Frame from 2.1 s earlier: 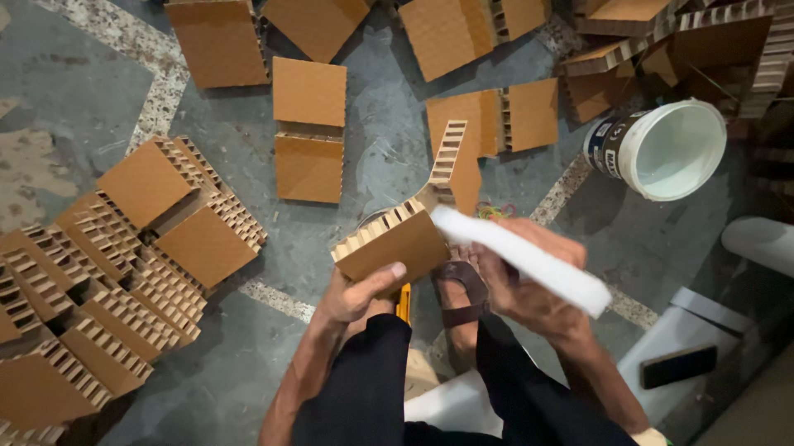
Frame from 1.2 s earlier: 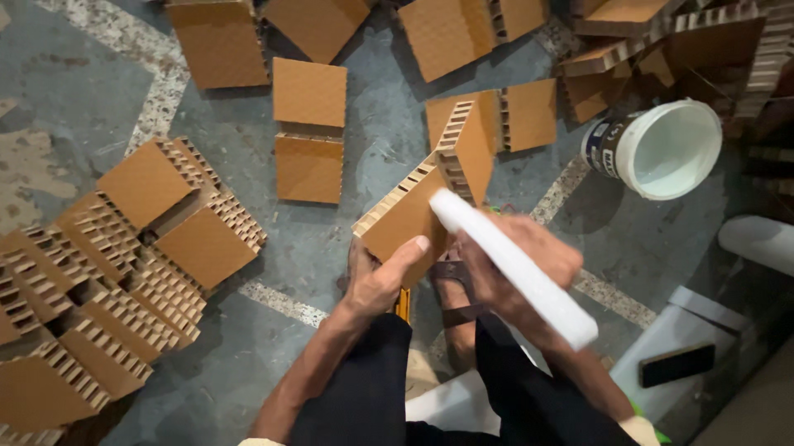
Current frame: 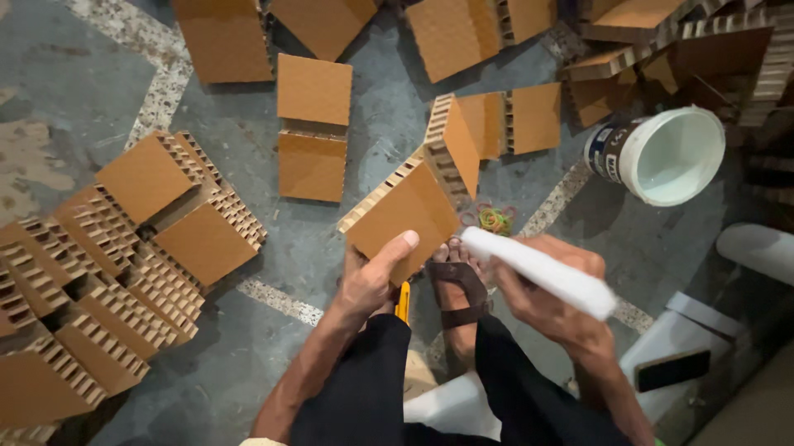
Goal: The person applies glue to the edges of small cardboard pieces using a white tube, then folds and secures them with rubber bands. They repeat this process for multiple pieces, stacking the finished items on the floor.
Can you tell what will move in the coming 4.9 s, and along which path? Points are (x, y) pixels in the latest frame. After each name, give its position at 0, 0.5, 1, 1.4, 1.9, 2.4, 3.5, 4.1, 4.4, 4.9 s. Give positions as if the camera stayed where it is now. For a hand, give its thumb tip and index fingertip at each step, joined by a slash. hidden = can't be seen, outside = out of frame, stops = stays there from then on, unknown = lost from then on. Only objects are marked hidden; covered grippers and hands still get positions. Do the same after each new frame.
white foam glue applicator: (537, 273) (756, 241) (755, 289) (706, 295) (626, 234) (618, 231) stops
hinged honeycomb cardboard piece: (422, 188) (410, 188) (401, 188) (403, 183) (414, 186) (426, 199) (445, 205) (432, 193) stops
left hand: (409, 239)/(416, 219) (391, 233)/(392, 214) (383, 229)/(383, 206) (383, 229)/(385, 203) (390, 235)/(397, 217) (401, 253)/(404, 228) (437, 220)/(432, 183) (422, 202)/(413, 177) (426, 203)/(405, 174) (432, 219)/(395, 154)
right hand: (498, 262)/(508, 250) (707, 239)/(744, 237) (707, 272)/(723, 273) (701, 317)/(746, 287) (621, 247)/(620, 243) (617, 264)/(629, 276) (454, 237)/(477, 215) (443, 238)/(457, 203) (456, 258)/(467, 221) (499, 225)/(504, 215)

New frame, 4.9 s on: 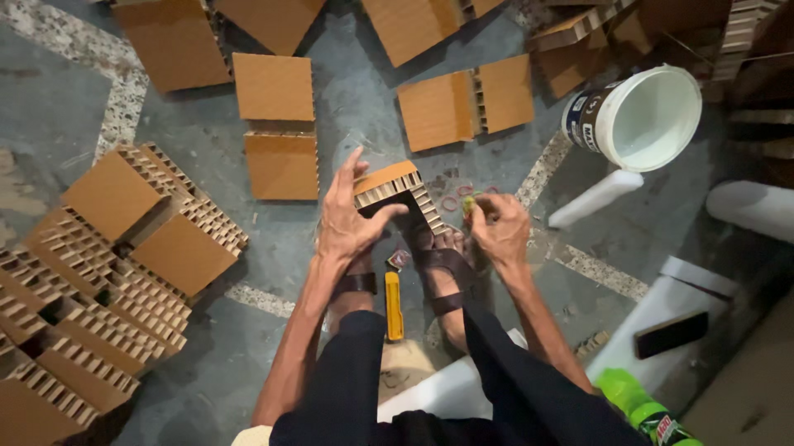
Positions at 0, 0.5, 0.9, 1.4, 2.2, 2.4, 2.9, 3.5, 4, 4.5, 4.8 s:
hinged honeycomb cardboard piece: (401, 186) (390, 188) (390, 188) (390, 188) (401, 200) (405, 199) (420, 185) (421, 186) (419, 200) stops
yellow-green rubber band: hidden hidden (445, 242) (396, 237) (398, 240) (403, 239) (419, 225) (420, 209) (420, 218) stops
left hand: (403, 210)/(356, 149) (417, 220)/(422, 195) (446, 250)/(452, 226) (348, 228)/(363, 185) (347, 216)/(367, 172) (357, 216)/(377, 179) (391, 201)/(382, 180) (404, 193)/(389, 163) (402, 215)/(401, 219) (401, 218)/(399, 216) (398, 217)/(398, 213)
right hand: (476, 207)/(480, 197) (485, 207)/(489, 196) (460, 245)/(456, 236) (468, 227)/(456, 189) (447, 252)/(432, 171) (448, 250)/(435, 179) (445, 247)/(447, 185) (444, 213)/(451, 198) (434, 214)/(439, 200) stops

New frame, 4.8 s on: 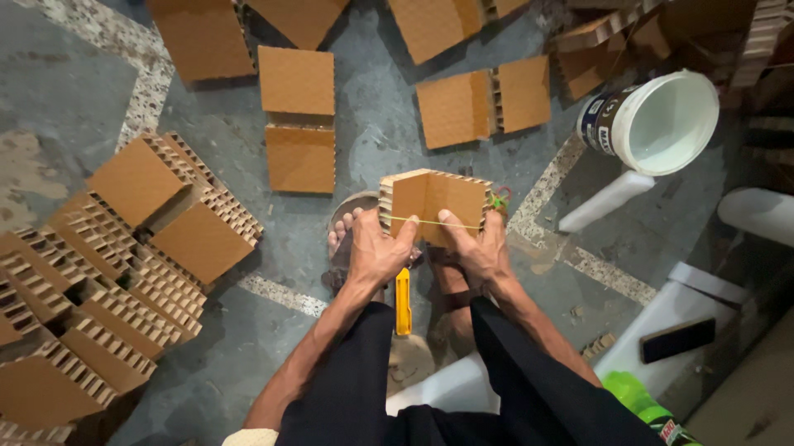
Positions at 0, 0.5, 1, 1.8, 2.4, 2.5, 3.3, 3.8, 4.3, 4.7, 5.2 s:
hinged honeycomb cardboard piece: (433, 206) (439, 175) (426, 128) hidden hidden hidden hidden hidden hidden hidden hidden
hinged honeycomb cardboard piece: (299, 120) (299, 120) (291, 129) (402, 155) (400, 181) (404, 181) (402, 174) (403, 163) (393, 170) (393, 170) (403, 177)
yellow-green rubber band: (431, 222) (440, 171) (426, 129) hidden hidden hidden hidden hidden hidden hidden hidden
yellow rubber band: hidden hidden hidden hidden hidden hidden hidden (463, 161) (430, 187) (412, 216) (400, 224)
left hand: (413, 219)/(412, 214) (333, 194)/(274, 160) (308, 175)/(268, 175) (345, 214)/(352, 178) (372, 196)/(379, 162) (377, 192)/(384, 161) (417, 187)/(384, 162) (417, 175)/(384, 150) (426, 195)/(415, 165) (381, 206)/(395, 190) (356, 209)/(371, 161)
right hand: (446, 215)/(454, 204) (476, 184)/(477, 186) (472, 147)/(469, 146) (466, 135)/(459, 56) (418, 219)/(425, 190) (415, 217)/(423, 187) (473, 139)/(479, 136) (465, 158)/(465, 163) (438, 190)/(441, 178) (458, 203)/(449, 191) (444, 220)/(428, 155)

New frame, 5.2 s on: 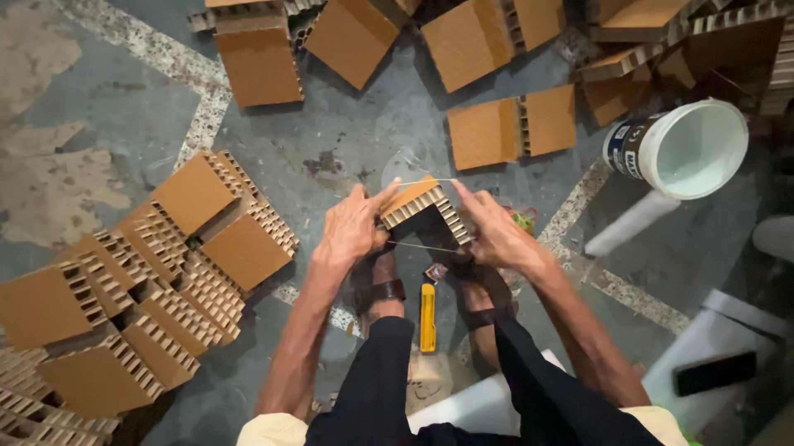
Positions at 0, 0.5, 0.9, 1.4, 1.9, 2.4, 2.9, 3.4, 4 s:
hinged honeycomb cardboard piece: (428, 201) (448, 201) (443, 198) (481, 192) hidden hidden hidden hidden hidden
hinged honeycomb cardboard piece: (254, 37) (254, 37) (254, 37) (254, 37) (266, 42) (420, 192) (430, 194) stops
yellow rubber band: (424, 247) (443, 221) (439, 219) (481, 188) hidden hidden hidden hidden hidden
left hand: (381, 231)/(397, 184) (431, 219)/(411, 208) (425, 214)/(418, 197) (289, 106)/(219, 98) (280, 102)/(263, 88) (394, 209)/(395, 178) (438, 204)/(415, 185) stops
right hand: (469, 244)/(454, 179) (456, 223)/(463, 216) (450, 215)/(459, 211) (510, 197)/(523, 196) (525, 160)/(528, 119) (440, 227)/(446, 192) (457, 203)/(440, 177) (458, 216)/(445, 186) (533, 213)/(538, 211)

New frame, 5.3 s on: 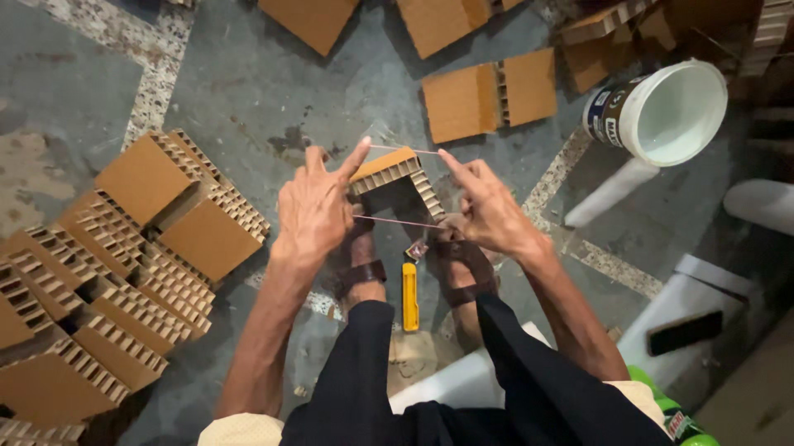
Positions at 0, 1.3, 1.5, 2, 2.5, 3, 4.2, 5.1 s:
hinged honeycomb cardboard piece: (401, 171) (431, 182) hidden hidden hidden hidden hidden hidden
hinged honeycomb cardboard piece: (490, 97) (490, 97) (490, 97) (493, 104) (454, 154) (409, 162) (408, 165) (402, 163)
pink rubber band: (398, 222) (435, 190) hidden hidden hidden hidden hidden (451, 206)
left hand: (351, 208)/(367, 143) (418, 218)/(396, 186) (410, 222)/(389, 180) (412, 221)/(393, 184) (408, 186)/(408, 150) (369, 178)/(367, 154) (422, 179)/(362, 139) (418, 174)/(335, 117)
right hand: (450, 225)/(444, 157) (449, 193)/(449, 177) (647, 135)/(632, 102) (543, 104)/(526, 45) (489, 176)/(488, 146) (430, 196)/(434, 150) (479, 195)/(483, 191) (467, 198)/(466, 194)

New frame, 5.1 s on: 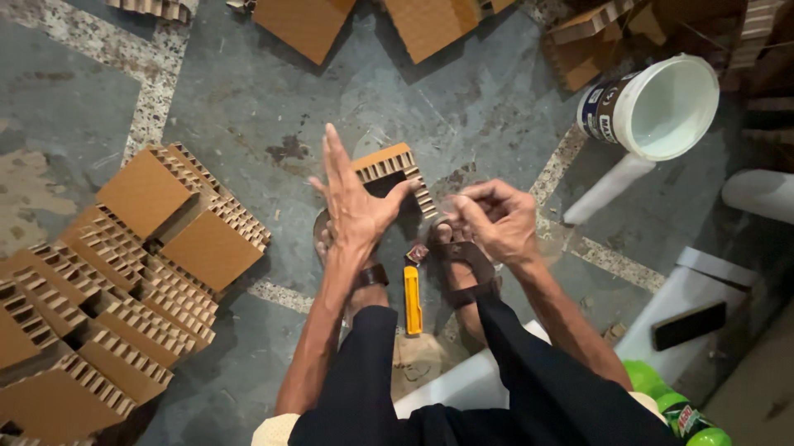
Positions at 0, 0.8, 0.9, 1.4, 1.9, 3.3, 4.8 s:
hinged honeycomb cardboard piece: (397, 166) (397, 169) (397, 169) (411, 170) (412, 179) outside hidden
hinged honeycomb cardboard piece: (449, 17) (449, 17) (449, 17) (449, 17) (449, 17) (449, 17) (409, 114)
pink rubber band: (447, 208) (386, 221) (382, 222) (412, 192) (414, 195) hidden hidden
left hand: (413, 178)/(328, 122) (331, 193)/(349, 130) (334, 198)/(354, 134) (389, 186)/(370, 172) (396, 193)/(380, 167) (391, 212)/(395, 192) (372, 132)/(370, 102)
right hand: (463, 200)/(461, 196) (443, 223)/(442, 165) (429, 229)/(437, 150) (432, 209)/(435, 189) (429, 187)/(432, 185) outside (440, 169)/(435, 136)

